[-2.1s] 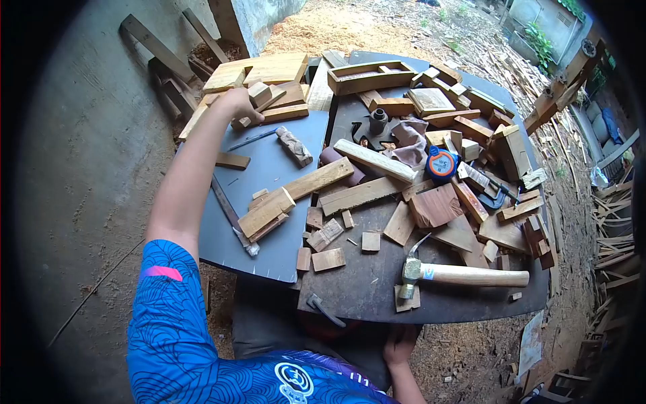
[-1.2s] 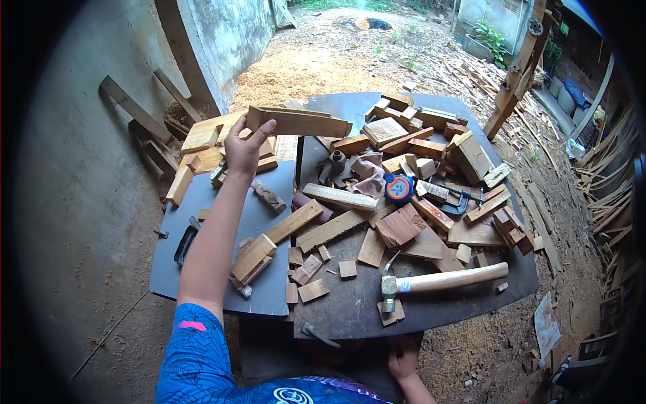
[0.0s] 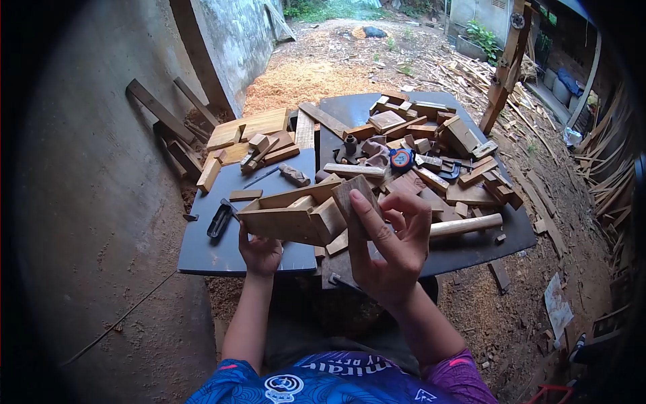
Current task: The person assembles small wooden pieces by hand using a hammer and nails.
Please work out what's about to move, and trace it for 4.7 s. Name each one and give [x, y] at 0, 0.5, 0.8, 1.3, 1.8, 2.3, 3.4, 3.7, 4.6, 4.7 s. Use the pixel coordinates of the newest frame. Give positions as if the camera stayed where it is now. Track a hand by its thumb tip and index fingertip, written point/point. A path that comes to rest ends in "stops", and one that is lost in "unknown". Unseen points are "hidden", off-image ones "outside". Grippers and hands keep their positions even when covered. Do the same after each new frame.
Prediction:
long open wooden box: [293, 215] [289, 220] [292, 214] [297, 195] [331, 195] [356, 205] [345, 216] [347, 217] [374, 238] [372, 235]
small dark flat wood piece: [357, 200] [334, 202] [348, 201] [419, 173] [367, 213] [394, 232] [383, 251] [389, 250] [433, 263] [432, 260]
left hand: [238, 223]/[260, 205] [242, 224]/[264, 207] [237, 221]/[257, 205] [233, 218]/[235, 192] [363, 226]/[310, 184] [392, 235]/[359, 197] [387, 257]/[356, 234] [384, 269]/[351, 231] [374, 261]/[384, 252] [374, 260]/[386, 252]
right hand: [352, 227]/[353, 191] [339, 233]/[343, 191] [348, 233]/[351, 199] [418, 197]/[423, 181] [342, 237]/[370, 218] [375, 257]/[411, 208] [378, 266]/[384, 241] [387, 261]/[390, 237] [428, 277]/[435, 253] [429, 276]/[435, 254]

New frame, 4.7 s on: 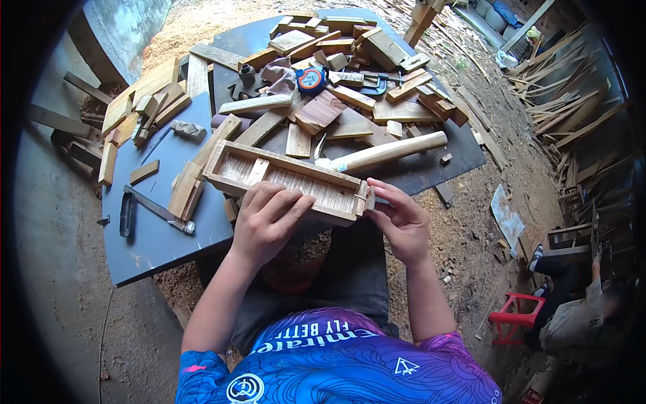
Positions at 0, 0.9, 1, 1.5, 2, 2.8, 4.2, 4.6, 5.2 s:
long open wooden box: [286, 183] [244, 211] [247, 211] [250, 209] [269, 199] [221, 190] [194, 202] [205, 205] [203, 196]
small dark flat wood piece: [370, 198] [320, 210] [323, 213] [330, 210] [332, 188] [263, 164] [229, 173] [300, 140] [295, 148]
left hand: [298, 212]/[309, 200] [265, 236]/[266, 225] [266, 238]/[266, 224] [291, 236]/[295, 220] [285, 225]/[289, 205] [232, 209]/[231, 185] [208, 215]/[204, 194] [244, 215]/[237, 196] [261, 181]/[256, 167]
right hand: [370, 218]/[373, 191] [322, 225]/[322, 198] [326, 228]/[325, 201] [332, 228]/[335, 199] [331, 213]/[334, 173] [278, 200]/[279, 173] [237, 204]/[248, 182] [304, 165]/[311, 148] [289, 181]/[303, 149]

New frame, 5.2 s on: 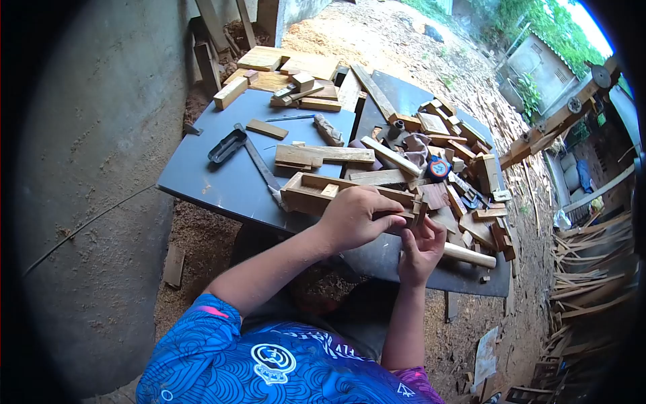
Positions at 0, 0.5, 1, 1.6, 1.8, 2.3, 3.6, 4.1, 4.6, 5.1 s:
long open wooden box: [343, 198] [366, 199] [364, 200] [370, 205] [384, 220] [419, 245] [441, 246] [426, 254] [358, 218] [329, 192]
small dark flat wood piece: [421, 214] [435, 207] [430, 214] [429, 214] [431, 224] [442, 244] [473, 279] [470, 293] [388, 224] [373, 201]
left hand: [398, 221]/[399, 210] [363, 257]/[375, 252] [307, 215]/[303, 187] [317, 216]/[322, 191] [356, 244]/[370, 206] [424, 271]/[448, 204] [446, 290]/[482, 255] [416, 304]/[449, 285] [304, 243]/[322, 217] [275, 200]/[275, 178]
right hand: [402, 232]/[424, 218] [426, 220]/[436, 214] [417, 225]/[430, 219] [420, 229]/[425, 227] [424, 244]/[442, 234] [423, 270]/[441, 260] [459, 290]/[475, 283] [467, 299]/[472, 294] [386, 239]/[393, 227] [369, 213]/[381, 197]

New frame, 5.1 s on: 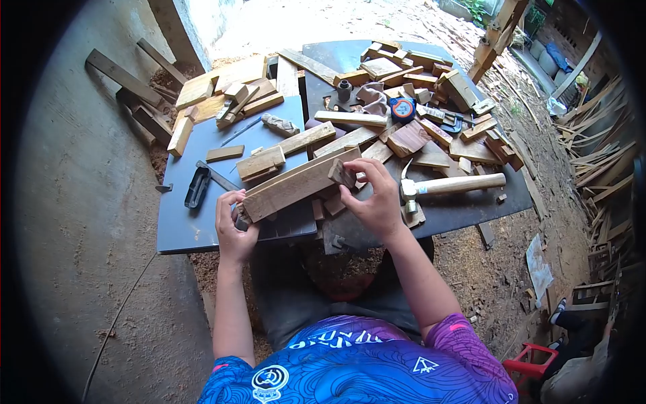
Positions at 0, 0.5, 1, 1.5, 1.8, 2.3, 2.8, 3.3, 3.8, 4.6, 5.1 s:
long open wooden box: [301, 184] [291, 178] [295, 174] [290, 175] [289, 177] [290, 177] [298, 178] [299, 186] [309, 185] [279, 199] [244, 246]
small dark flat wood piece: [342, 174] [299, 175] [272, 184] [260, 188] [259, 191] [259, 193] [281, 188] [397, 205] hidden hidden hidden
small light rectangular wood block: [335, 204] [335, 204] [335, 204] [335, 204] [335, 204] [335, 204] [335, 204] [335, 204] [335, 204] [335, 204] [342, 185]
left hand: [255, 216]/[244, 198] [252, 212]/[240, 183] [272, 207]/[255, 170] [273, 206]/[250, 173] [270, 205]/[249, 178] [272, 206]/[252, 184] [275, 203]/[258, 182] [266, 221]/[268, 196] [307, 209]/[299, 165] [267, 229]/[243, 182] [233, 271]/[224, 226]
right hand: [344, 187]/[348, 167] [308, 189]/[294, 168] [280, 180]/[286, 179] [275, 184]/[277, 188] [275, 187]/[277, 191] [277, 195]/[275, 177] [300, 188]/[300, 181] [412, 201]/[416, 196] [377, 243]/[373, 233] [423, 321]/[433, 329] [338, 208]/[316, 186]

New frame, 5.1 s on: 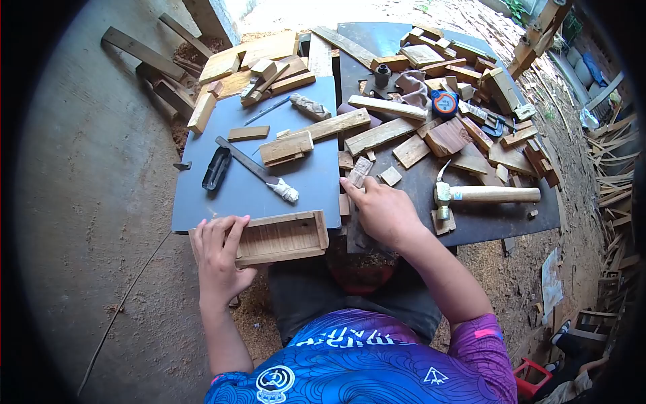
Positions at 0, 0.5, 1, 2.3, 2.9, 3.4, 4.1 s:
long open wooden box: [262, 238] [320, 212] [357, 210] [384, 203] [446, 204] [433, 188] [280, 158]
small dark flat wood piece: hidden hidden [473, 212] [487, 229] [524, 186] [479, 167] [407, 222]
small light rectangular wood block: [375, 180] [383, 161] stops
left hand: [248, 262]/[242, 217] [309, 237]/[311, 189] [358, 235]/[361, 187] [439, 233]/[444, 176] [478, 251]/[455, 146] [465, 238]/[436, 136] [335, 181]/[330, 118]
right hand: [367, 204]/[345, 179] [386, 162]/[380, 150] [478, 205]/[473, 174] [478, 240]/[497, 218] [507, 226]/[527, 190] [468, 202]/[473, 163] [404, 236]/[406, 212]

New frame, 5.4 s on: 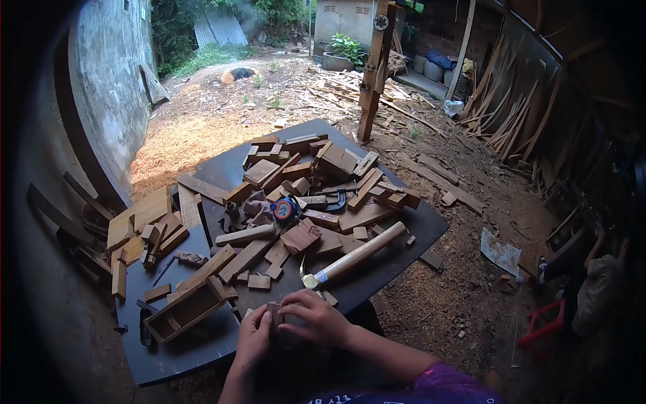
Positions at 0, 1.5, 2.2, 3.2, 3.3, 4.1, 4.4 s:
claw hammer with wooden handle: [353, 258] [322, 309] [326, 316] [333, 318] [329, 313] stops
left hand: [270, 313]/[276, 307] [283, 326]/[276, 305] [283, 325]/[276, 305] [282, 327]/[277, 306] [282, 328]/[277, 308] [282, 325]/[276, 305] [284, 325]/[268, 292]
right hand: [286, 326]/[281, 314] [298, 314]/[292, 293] [302, 318]/[294, 298] stops

